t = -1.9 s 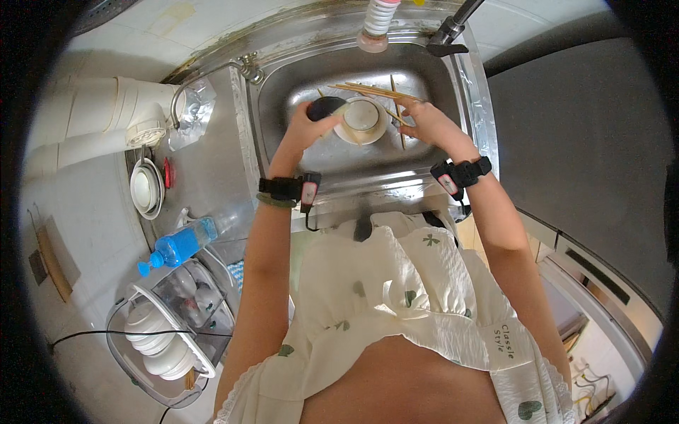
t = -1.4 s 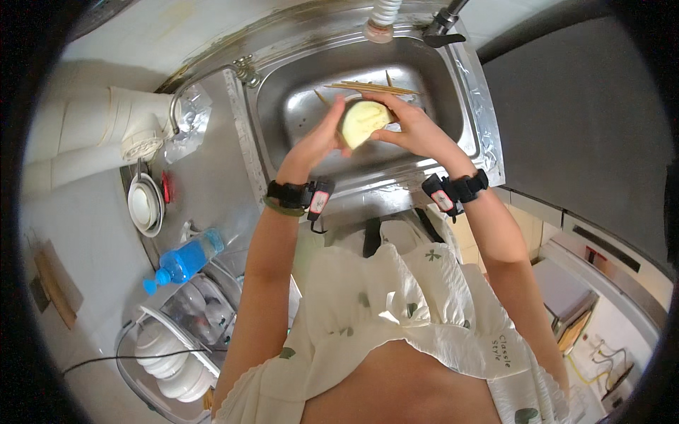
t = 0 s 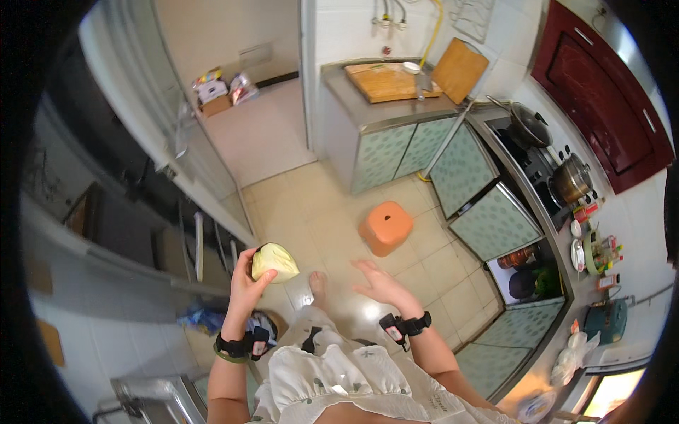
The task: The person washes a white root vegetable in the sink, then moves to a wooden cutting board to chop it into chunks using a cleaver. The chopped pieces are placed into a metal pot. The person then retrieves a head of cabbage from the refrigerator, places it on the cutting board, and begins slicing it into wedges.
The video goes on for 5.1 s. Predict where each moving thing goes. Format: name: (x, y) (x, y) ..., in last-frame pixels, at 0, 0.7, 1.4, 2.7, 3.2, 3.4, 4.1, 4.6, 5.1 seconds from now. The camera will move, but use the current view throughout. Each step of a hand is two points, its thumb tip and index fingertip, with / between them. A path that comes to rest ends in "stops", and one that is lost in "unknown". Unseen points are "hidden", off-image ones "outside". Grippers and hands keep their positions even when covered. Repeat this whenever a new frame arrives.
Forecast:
purple-skinned eggplant chunk: (274, 263) (340, 86) (370, 68) (380, 79) stops
steel cleaver: (422, 83) (422, 83) (422, 83) (425, 77) (395, 62) (386, 59) (387, 59) (387, 60) (385, 65)
left hand: (276, 272)/(262, 250) (337, 89)/(333, 83) (365, 78)/(374, 67) (377, 91)/(381, 79) (376, 84)/(379, 80) stops
right hand: (354, 287)/(353, 261) (414, 162)/(419, 150) (403, 98)/(410, 95) (423, 98)/(430, 92) (397, 82)/(401, 82) (390, 81)/(395, 82) (389, 81)/(396, 81) (389, 81)/(396, 81) (385, 86)/(392, 88)

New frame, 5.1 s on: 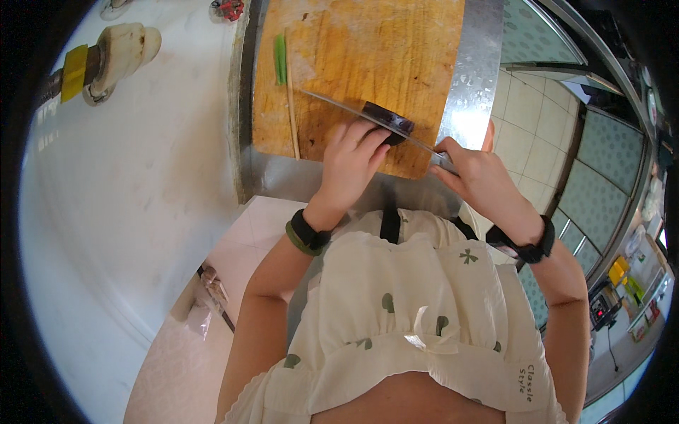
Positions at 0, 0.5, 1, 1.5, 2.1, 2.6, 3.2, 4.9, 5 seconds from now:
purple-skinned eggplant chunk: (386, 123) (390, 127) (403, 140) (403, 140) (384, 123) (383, 123) (383, 123) (391, 131) (391, 131)
steel cleaver: (363, 116) (368, 117) (376, 133) (383, 126) (373, 159) (362, 160) (354, 146) (357, 156) (359, 157)
left hand: (384, 147)/(385, 132) (389, 154)/(392, 125) (379, 139)/(412, 102) (359, 147)/(355, 132) (375, 144)/(377, 134) (373, 148)/(376, 135) (372, 149)/(376, 136) (372, 144)/(399, 104) (372, 145)/(400, 104)
right hand: (435, 171)/(448, 154) (424, 165)/(437, 149) (432, 169)/(437, 147) (447, 173)/(451, 155) (448, 197)/(454, 179) (447, 203)/(455, 186) (442, 193)/(451, 178) (430, 177)/(413, 149) (430, 179)/(413, 151)

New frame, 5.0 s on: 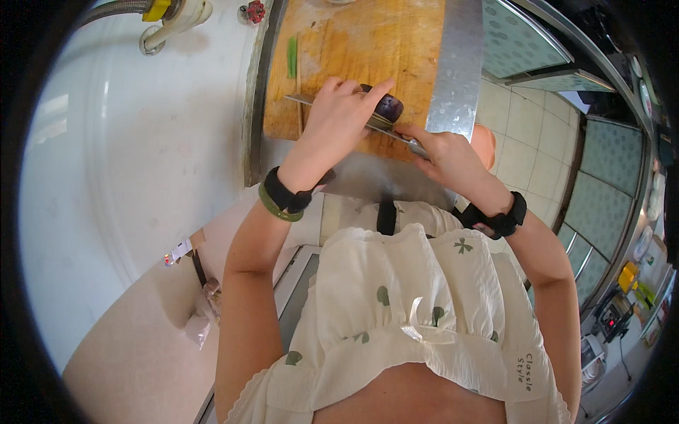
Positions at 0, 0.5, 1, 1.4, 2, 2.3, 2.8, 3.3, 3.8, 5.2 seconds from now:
purple-skinned eggplant chunk: (385, 108) (385, 108) (382, 107) (332, 75) (317, 76) (359, 87) (378, 41) stops
steel cleaver: (350, 119) (396, 59) (421, 54) (428, 48) (421, 48) (422, 50) (425, 51) (424, 52) (426, 53) (369, 115)
half-round eggplant slice: hidden hidden hidden hidden hidden hidden (337, 73) (346, 61) (368, 89) (375, 112)
left hand: (367, 124)/(388, 84) (354, 119)/(346, 83) (387, 123)/(380, 91) (342, 84)/(322, 64) (341, 84)/(301, 61) (377, 99)/(345, 65) (358, 79)/(317, 59) (355, 62)/(326, 48) (368, 89)/(357, 72) (374, 137)/(368, 119)
right hand: (422, 158)/(403, 130) (453, 136)/(449, 109) (464, 131)/(469, 109) (466, 125)/(468, 103) (461, 125)/(464, 104) (460, 127)/(464, 105) (464, 128)/(469, 106) (465, 130)/(468, 107) (464, 128)/(467, 107) (418, 166)/(423, 146)

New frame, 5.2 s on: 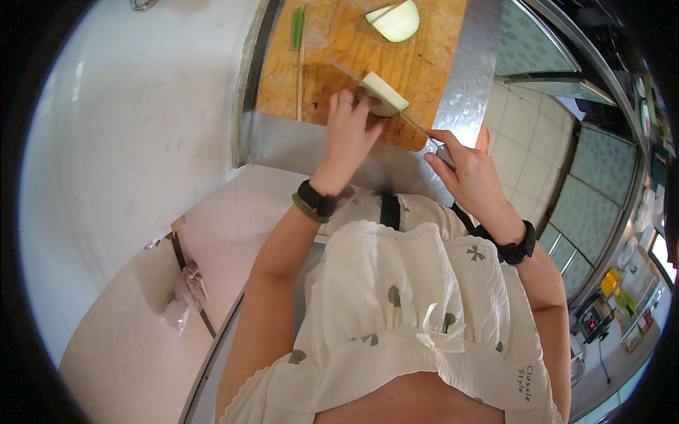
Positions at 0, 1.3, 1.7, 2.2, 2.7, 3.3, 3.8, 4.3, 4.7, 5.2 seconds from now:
steel cleaver: (380, 98) (365, 87) (370, 89) (372, 93) (399, 56) (394, 75) (383, 89) (377, 66) (369, 87) (379, 71)
half-round eggplant slice: (383, 95) (391, 100) (391, 100) (391, 100) (391, 100) (381, 85) stops
left hand: (378, 122)/(374, 102) (390, 131)/(372, 92) (395, 138)/(418, 78) (385, 129)/(417, 73) (349, 109)/(365, 73) (385, 107)/(359, 80) (382, 107)/(363, 77) (380, 111)/(355, 80) (372, 113)/(350, 89) (375, 107)/(356, 83)
right hand: (429, 157)/(436, 137) (412, 148)/(422, 132) (411, 144)/(421, 129) (413, 142)/(418, 124) (446, 131)/(455, 118) (440, 140)/(448, 125) (421, 140)/(432, 127) (424, 142)/(437, 126) (418, 152)/(429, 137) (427, 142)/(437, 125)

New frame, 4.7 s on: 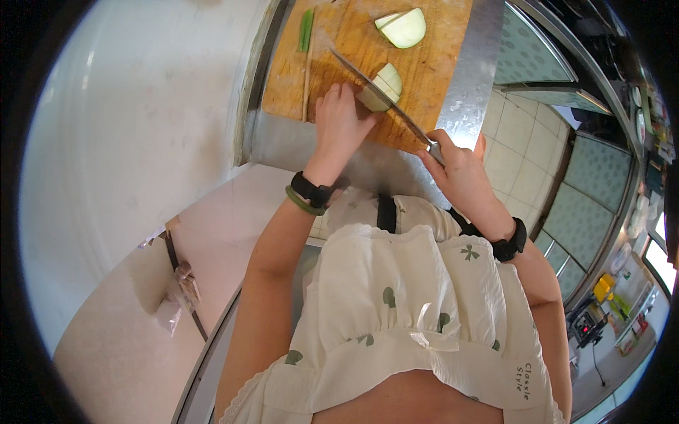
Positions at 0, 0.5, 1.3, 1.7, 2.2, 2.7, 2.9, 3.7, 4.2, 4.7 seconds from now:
purple-skinned eggplant chunk: (402, 28) (402, 28) (403, 23) (351, 47) (361, 102) (365, 99) (363, 100) (366, 99) hidden hidden
steel cleaver: (375, 90) (386, 75) (496, 53) (484, 50) (453, 63) (393, 88) (379, 92) (360, 80) stops
half-round eggplant slice: (381, 88) (381, 86) (406, 65) stops
left hand: (375, 116)/(355, 92) (378, 110)/(361, 86) (404, 31)/(377, 7) (356, 63)/(341, 30) (367, 118)/(348, 90) (369, 111)/(348, 89) (369, 114)/(351, 93) (369, 116)/(354, 94) (400, 127)/(405, 73) (399, 127)/(405, 69)
right hand: (420, 155)/(431, 140) (429, 145)/(440, 129) (504, 125)/(506, 122) (494, 125)/(497, 122) (474, 138)/(480, 131) (433, 160)/(444, 145) (425, 163)/(437, 147) (402, 142)/(417, 130) (401, 142)/(415, 130) (407, 142)/(416, 125)

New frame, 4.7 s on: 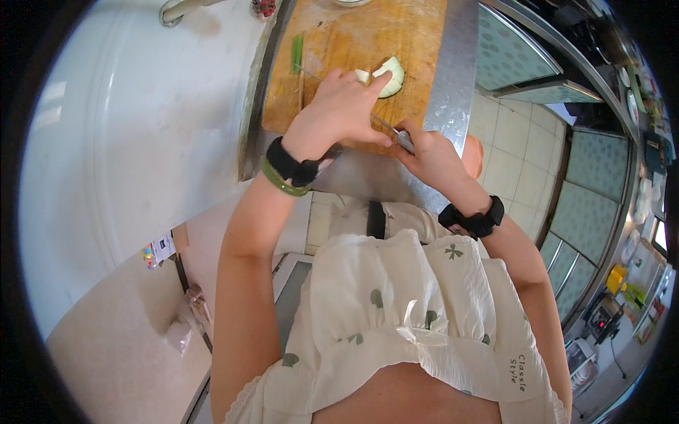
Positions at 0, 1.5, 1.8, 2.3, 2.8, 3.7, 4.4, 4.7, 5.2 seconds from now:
purple-skinned eggplant chunk: hidden (356, 111) (348, 120) (346, 116) (349, 110) (353, 102) (360, 92) (367, 91) (369, 87)
steel cleaver: (345, 98) (338, 103) (344, 87) (335, 109) (327, 112) (404, 12) (384, 22) (380, 38) (381, 29)
left hand: (384, 133)/(385, 80) (353, 131)/(342, 121) (355, 130)/(341, 120) (366, 136)/(335, 111) (386, 150)/(376, 90) (366, 133)/(331, 95) (366, 117)/(341, 69) (380, 116)/(358, 71) (371, 109)/(363, 73)
right hand: (394, 148)/(401, 131) (385, 155)/(392, 140) (394, 152)/(402, 134) (389, 156)/(395, 140) (386, 156)/(394, 148) (433, 60)/(435, 41) (438, 70)/(426, 49) (439, 77)/(426, 59) (415, 75)/(405, 50)

